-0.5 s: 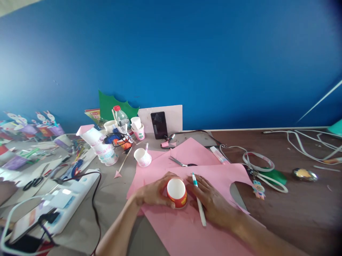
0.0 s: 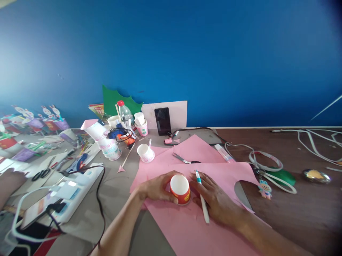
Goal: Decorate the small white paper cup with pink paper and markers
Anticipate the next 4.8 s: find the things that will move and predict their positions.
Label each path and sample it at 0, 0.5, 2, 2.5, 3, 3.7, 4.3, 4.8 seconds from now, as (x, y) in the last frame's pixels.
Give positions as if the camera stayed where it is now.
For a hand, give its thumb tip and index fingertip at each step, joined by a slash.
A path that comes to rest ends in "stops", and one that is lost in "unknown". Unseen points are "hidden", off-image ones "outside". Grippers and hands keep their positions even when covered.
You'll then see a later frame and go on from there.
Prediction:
white marker with teal band: (203, 197) (202, 197) (203, 197) (203, 196) (203, 196) (215, 190) (206, 162) (193, 167)
right hand: (196, 195)/(186, 182) (196, 195)/(185, 182) (196, 195)/(186, 180) (196, 195)/(186, 180) (195, 196)/(185, 181) (201, 188)/(197, 168) (194, 161)/(196, 163) (186, 167)/(185, 170)

